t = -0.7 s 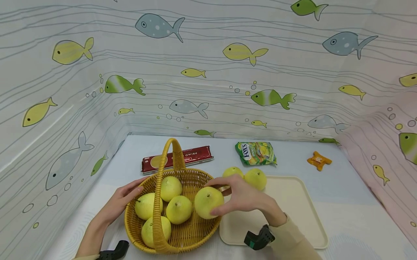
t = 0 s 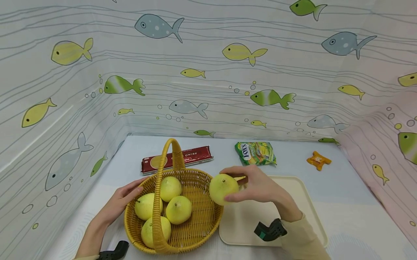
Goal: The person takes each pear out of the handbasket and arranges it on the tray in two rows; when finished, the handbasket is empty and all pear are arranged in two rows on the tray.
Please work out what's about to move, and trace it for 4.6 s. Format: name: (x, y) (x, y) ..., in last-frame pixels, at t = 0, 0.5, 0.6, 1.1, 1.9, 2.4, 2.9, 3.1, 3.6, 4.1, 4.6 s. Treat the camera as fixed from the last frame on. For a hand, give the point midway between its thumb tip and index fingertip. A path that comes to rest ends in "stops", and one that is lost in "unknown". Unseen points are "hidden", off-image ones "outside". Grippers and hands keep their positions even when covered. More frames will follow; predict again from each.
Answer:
yellow pear: (223, 189) (234, 183) (235, 182) (250, 174) (274, 174) (280, 173) (280, 176) (279, 178) stops
right hand: (219, 187) (229, 180) (231, 179) (247, 170) (272, 169) (277, 169) (276, 172) (276, 174) (275, 177) stops

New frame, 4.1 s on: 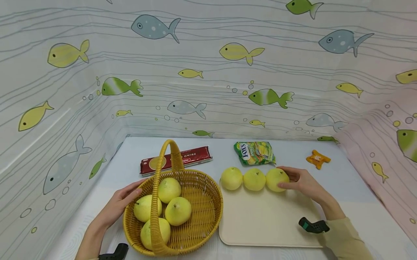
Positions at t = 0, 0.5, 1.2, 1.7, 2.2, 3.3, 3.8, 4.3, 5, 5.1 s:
right hand: (274, 177) (274, 177) (274, 177) (273, 177) (275, 175) (275, 164) (266, 166) (249, 173) (210, 183) (206, 185)

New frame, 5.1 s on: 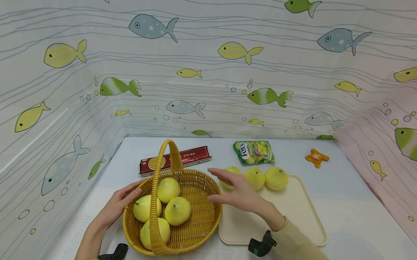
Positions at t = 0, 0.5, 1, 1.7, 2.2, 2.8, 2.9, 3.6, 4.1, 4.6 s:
right hand: (205, 184) (191, 189) (180, 193) (173, 204) (173, 206) (174, 210) (174, 211) (175, 212) (175, 214) (174, 217)

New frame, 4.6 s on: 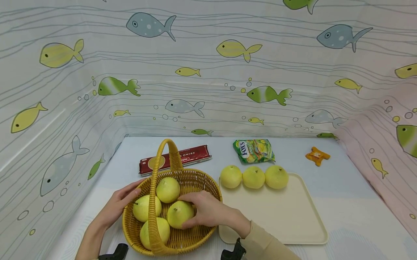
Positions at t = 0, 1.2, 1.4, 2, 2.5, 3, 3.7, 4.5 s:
yellow pear: (180, 214) (181, 215) (180, 215) (186, 203) (198, 187) (211, 176) (231, 164) (250, 158)
right hand: (174, 217) (173, 218) (173, 218) (180, 203) (194, 186) (207, 176) (230, 162) (249, 156)

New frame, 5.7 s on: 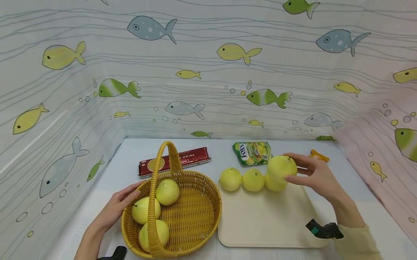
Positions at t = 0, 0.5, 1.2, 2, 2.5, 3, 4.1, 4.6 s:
yellow pear: (282, 170) (295, 171) (301, 173) (300, 177) (299, 179) stops
right hand: (283, 166) (296, 167) (302, 169) (301, 173) (300, 176) (298, 176) stops

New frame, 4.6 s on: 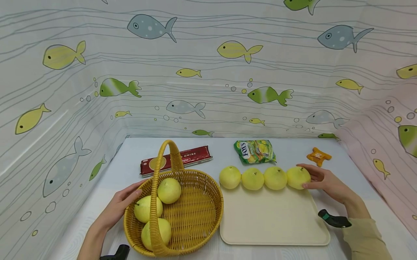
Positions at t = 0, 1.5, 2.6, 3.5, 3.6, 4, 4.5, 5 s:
right hand: (298, 175) (300, 170) (303, 153) (286, 156) (285, 157) (276, 159) (246, 166) (209, 182)

